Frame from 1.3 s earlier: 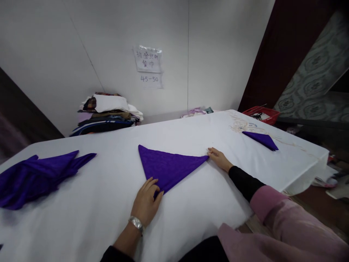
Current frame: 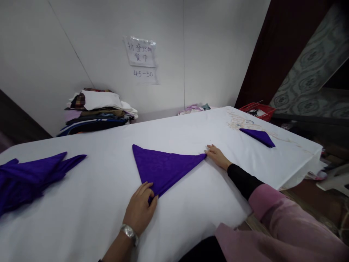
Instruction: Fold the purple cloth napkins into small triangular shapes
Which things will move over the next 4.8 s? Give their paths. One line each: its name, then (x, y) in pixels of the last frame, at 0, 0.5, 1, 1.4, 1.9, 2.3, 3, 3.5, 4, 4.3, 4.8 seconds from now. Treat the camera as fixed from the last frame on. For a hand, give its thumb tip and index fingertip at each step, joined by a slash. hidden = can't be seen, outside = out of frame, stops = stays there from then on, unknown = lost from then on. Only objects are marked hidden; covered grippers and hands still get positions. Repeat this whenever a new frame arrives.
purple cloth napkin folded into a triangle: (161, 167) (162, 166) (161, 167) (162, 167) (161, 167) (162, 167) (167, 170) (167, 170) (170, 166) (165, 166) (165, 166)
left hand: (156, 195)/(154, 200) (156, 195)/(154, 199) (156, 195)/(154, 200) (156, 196)/(153, 200) (154, 196)/(153, 201) (148, 202)/(152, 201) (134, 212)/(138, 206) (142, 211)/(151, 203) (171, 180)/(166, 169) (171, 180)/(166, 169) (167, 183)/(169, 170)
right hand: (205, 151)/(206, 156) (204, 151)/(206, 158) (205, 149)/(207, 157) (203, 151)/(205, 156) (204, 153)/(205, 156) (204, 154)/(207, 156) (205, 155)/(209, 157) (205, 155)/(208, 157) (205, 154)/(206, 153) (201, 152)/(197, 148) (147, 193)/(148, 174)

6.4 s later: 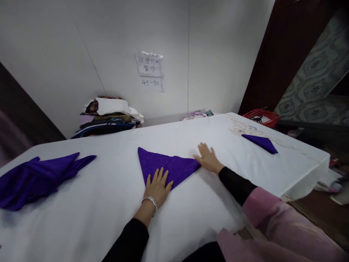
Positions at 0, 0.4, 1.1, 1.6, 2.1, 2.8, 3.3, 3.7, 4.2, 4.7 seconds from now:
right hand: (195, 156)/(198, 146) (173, 171)/(175, 158) (187, 159)/(189, 148) (174, 172)/(175, 159) (188, 163)/(189, 154) (188, 163)/(189, 154) stops

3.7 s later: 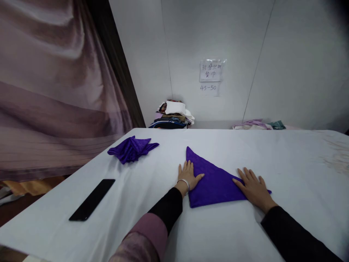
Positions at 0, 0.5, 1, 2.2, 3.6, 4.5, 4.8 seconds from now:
purple cloth napkin folded into a triangle: (215, 183) (215, 183) (215, 183) (212, 179) (231, 185) (227, 181) (224, 184)
left hand: (203, 173)/(193, 163) (198, 156)/(189, 150) (193, 147)/(187, 144) (189, 154)/(185, 152) (181, 173)/(181, 169) (183, 170)/(181, 174) (183, 168)/(181, 173)
right hand: (238, 182)/(236, 173) (237, 184)/(236, 173) (238, 183)/(237, 172) (238, 181)/(238, 171) (249, 161)/(251, 151) (257, 204)/(259, 186) (262, 178)/(260, 176)

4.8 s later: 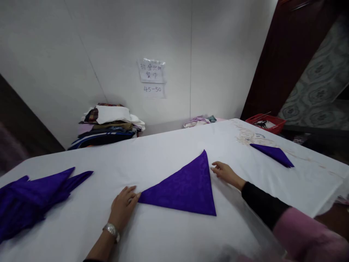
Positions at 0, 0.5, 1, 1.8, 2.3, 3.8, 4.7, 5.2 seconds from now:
left hand: (138, 194)/(138, 200) (138, 195)/(138, 200) (138, 195)/(136, 202) (177, 190)/(174, 178) (188, 193)/(183, 179) (217, 214)/(213, 191) stops
right hand: (212, 168)/(211, 167) (203, 152)/(204, 151) (204, 154)/(206, 152) (206, 154)/(207, 155) (200, 155)/(199, 149) (206, 142)/(206, 141) (205, 152)/(206, 156) (206, 152)/(208, 154)

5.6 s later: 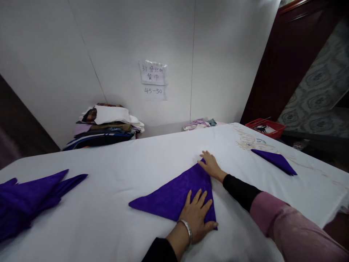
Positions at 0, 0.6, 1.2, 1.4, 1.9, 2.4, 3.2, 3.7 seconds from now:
purple cloth napkin folded into a triangle: (182, 195) (182, 195) (182, 195) (182, 195) (182, 195) (191, 204) (182, 214) outside
left hand: (216, 225)/(213, 200) (222, 228)/(215, 202) (209, 218)/(202, 195) (186, 213)/(177, 192) (137, 199)/(126, 192) (141, 214)/(147, 201) (122, 234)/(130, 226) unknown
right hand: (199, 162)/(200, 157) (197, 168)/(198, 159) (197, 198)/(192, 184) (194, 205)/(190, 187) (193, 206)/(189, 188) (191, 204)/(188, 186) (210, 228)/(197, 221) (210, 240)/(197, 241)

